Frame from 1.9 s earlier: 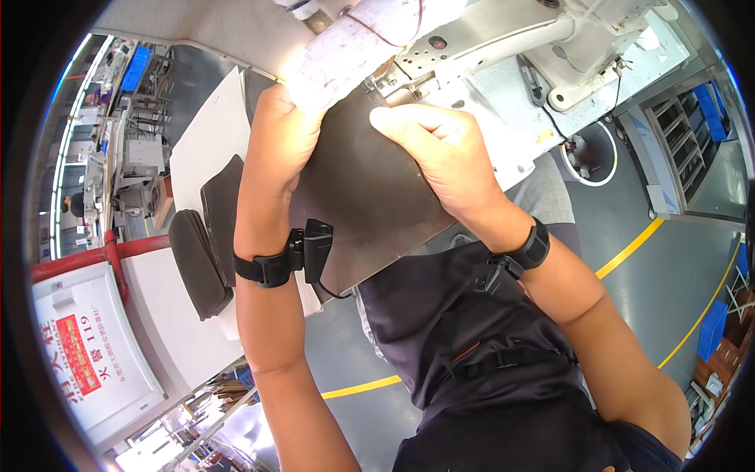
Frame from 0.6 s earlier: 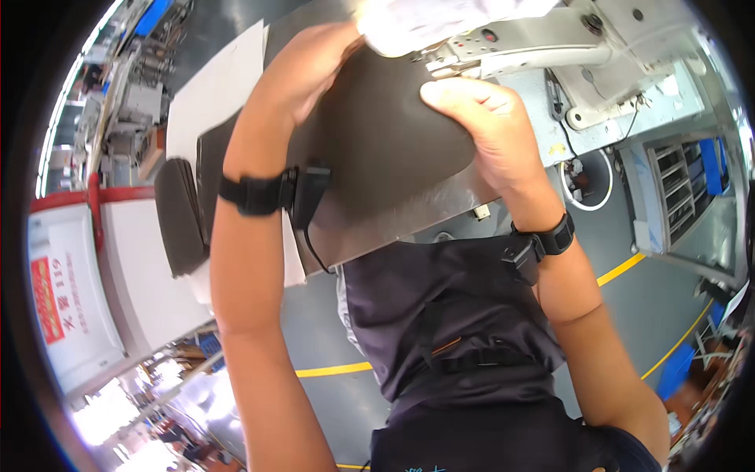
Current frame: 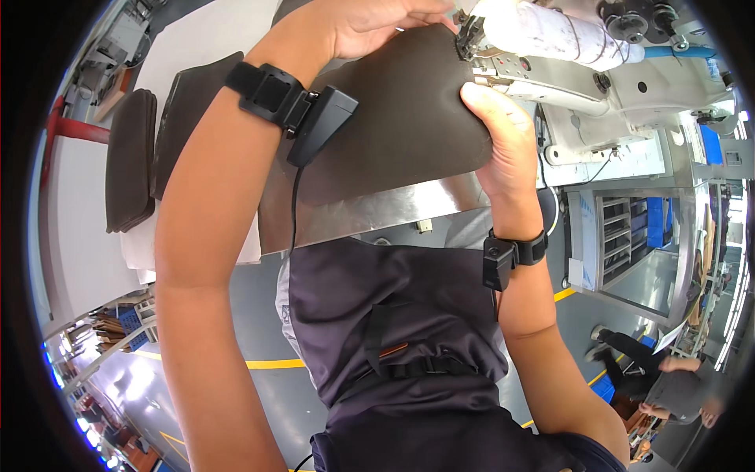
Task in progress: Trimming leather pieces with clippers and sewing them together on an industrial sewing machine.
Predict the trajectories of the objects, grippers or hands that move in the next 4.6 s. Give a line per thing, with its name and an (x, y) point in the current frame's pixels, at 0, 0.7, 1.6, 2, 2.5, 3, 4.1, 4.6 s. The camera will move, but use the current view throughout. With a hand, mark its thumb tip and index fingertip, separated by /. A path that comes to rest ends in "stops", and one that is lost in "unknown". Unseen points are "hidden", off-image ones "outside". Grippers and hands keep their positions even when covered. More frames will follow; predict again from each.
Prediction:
dark brown folded leather piece: (395, 118) (410, 128) (390, 109) (398, 108) (381, 107) (374, 99) (360, 95) (358, 107)
left hand: (445, 15)/(458, 26) (420, 95)/(413, 28) (419, 57)/(403, 47) (423, 67)/(419, 25) (420, 66)/(429, 31) (418, 66)/(430, 29) (438, 73)/(437, 40) (436, 70)/(426, 48)
right hand: (470, 92)/(452, 89) (464, 120)/(430, 111) (462, 97)/(428, 84) (464, 98)/(429, 95) (465, 90)/(430, 87) (448, 91)/(416, 98) (424, 77)/(393, 84) (423, 80)/(396, 96)

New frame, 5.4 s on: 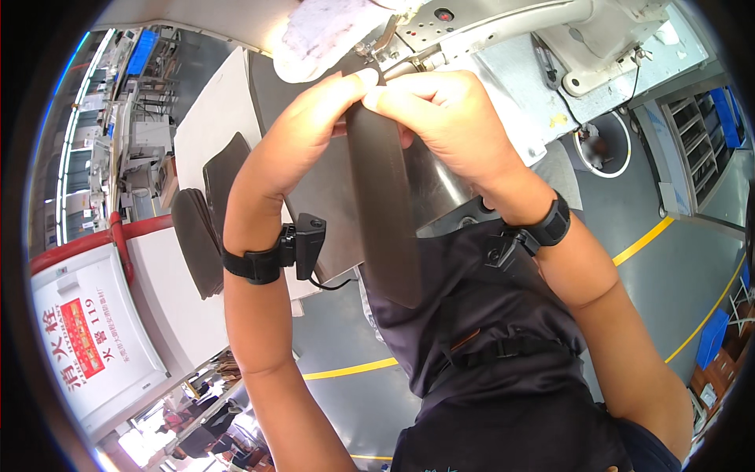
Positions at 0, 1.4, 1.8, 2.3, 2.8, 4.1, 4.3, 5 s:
dark brown folded leather piece: (381, 189) (382, 160) (361, 140) (339, 118) (341, 105) (316, 124) (320, 126) (320, 144)
left hand: (361, 78)/(375, 101) (349, 181)/(326, 155) (318, 144)/(301, 128) (288, 114)/(291, 99) (355, 85)/(331, 48) (345, 70)/(355, 37) (348, 77)/(353, 42) (356, 81)/(353, 55)
right hand: (377, 95)/(377, 123) (380, 89)/(405, 122) (381, 93)/(411, 119) (377, 89)/(381, 116) (377, 94)/(379, 124) (349, 99)/(343, 127) (352, 102)/(353, 131) (358, 96)/(362, 131)

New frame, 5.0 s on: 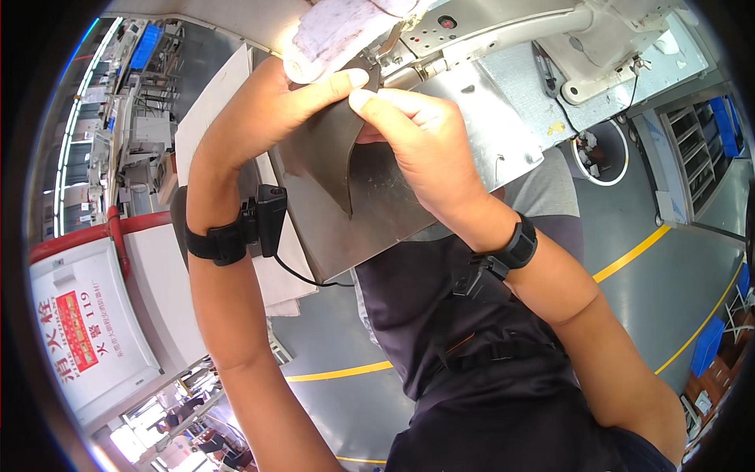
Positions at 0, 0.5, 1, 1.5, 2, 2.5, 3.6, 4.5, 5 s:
dark brown folded leather piece: (324, 144) (342, 155) (379, 159) (365, 150) (355, 152) (343, 149) (325, 157) (348, 174) (368, 157)
left hand: (362, 83)/(360, 57) (353, 87)/(353, 79) (348, 94)/(336, 91) (380, 111)/(363, 81) (375, 109)/(363, 70) (375, 117)/(350, 59) (371, 105)/(376, 78) (379, 116)/(387, 99) (320, 216)/(314, 183)
right hand: (364, 98)/(365, 133) (372, 95)/(363, 122) (389, 87)/(403, 121) (397, 113)/(397, 129) (400, 98)/(382, 114) (404, 99)/(373, 119) (390, 83)/(370, 112) (397, 96)/(367, 114) (461, 125)/(443, 124)

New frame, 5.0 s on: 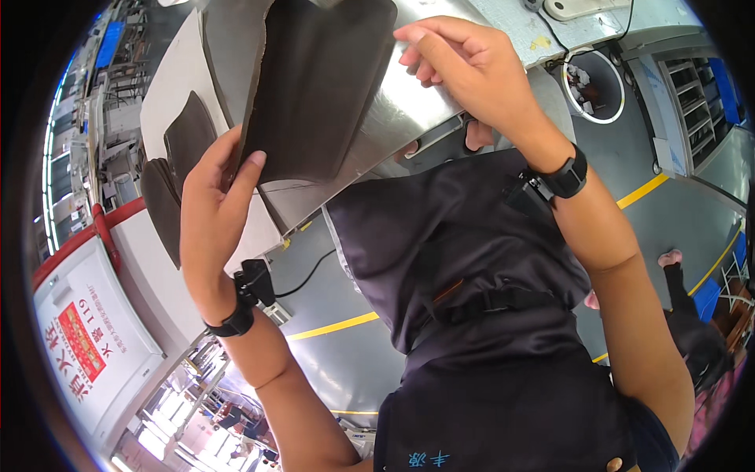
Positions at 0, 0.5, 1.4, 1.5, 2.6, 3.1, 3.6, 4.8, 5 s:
dark brown folded leather piece: (316, 88) (295, 123) (273, 133) (276, 133) (286, 121) (273, 119) (274, 103) (219, 172) (215, 184)
left hand: (267, 160)/(259, 126) (245, 177)/(224, 164) (186, 168)/(195, 153) (187, 167)/(197, 152) (239, 175)/(263, 167) (244, 180)/(260, 171) (238, 178)/(261, 173) (207, 176)/(199, 166) (200, 184)/(196, 173)
right hand: (419, 38)/(399, 41) (424, 24)/(410, 24) (399, 13)/(390, 11) (401, 13)/(391, 11) (411, 22)/(398, 11) (410, 23)/(395, 12) (415, 19)/(393, 14) outside outside

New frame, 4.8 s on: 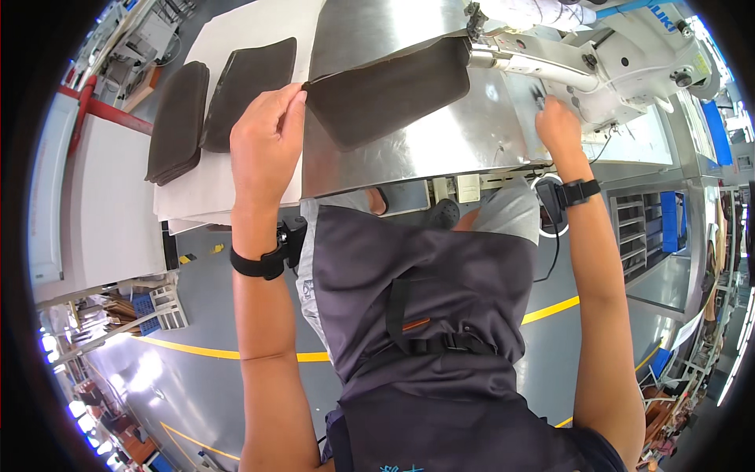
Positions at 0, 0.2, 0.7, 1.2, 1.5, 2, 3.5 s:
black thread clippers: (539, 98) (542, 105) (425, 113) (346, 97) (327, 89) (336, 104) (431, 138)
left hand: (301, 96)/(299, 85) (295, 96)/(294, 87) (300, 98)/(312, 113) (319, 121)/(336, 128) (323, 122)/(337, 128) (311, 156)/(319, 160) (350, 240)/(349, 230)
right hand: (544, 113)/(547, 106) (551, 115)/(553, 106) (420, 130)/(430, 111) (347, 115)/(366, 96) (328, 108)/(349, 91) (340, 120)/(359, 110) (396, 137)/(403, 125)

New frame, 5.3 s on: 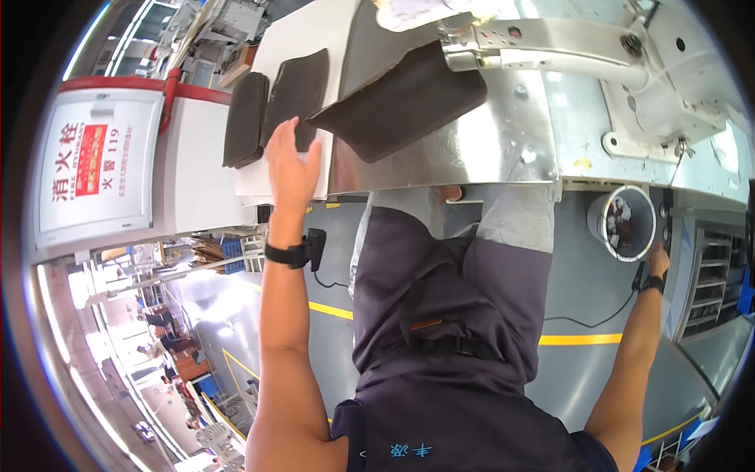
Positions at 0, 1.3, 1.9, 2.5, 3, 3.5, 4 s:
black thread clippers: hidden (457, 227) (478, 268) (481, 276) (512, 270) (509, 250) (506, 248)
dark brown flat leather panels: (298, 94) (419, 188) (442, 261) (438, 276) (442, 279) (450, 281) (499, 298)
left hand: (316, 141)/(295, 119) (416, 274)/(420, 268) (337, 238)/(364, 199) (358, 231)/(404, 208) (367, 235)/(418, 212) (377, 228)/(434, 217) (409, 268)/(451, 256)
right hand: (654, 243)/(655, 250) (437, 219)/(435, 221) (450, 272)/(451, 287) (459, 279)/(453, 287) (490, 265)/(490, 251) (489, 241)/(479, 246) (476, 249)/(489, 239)

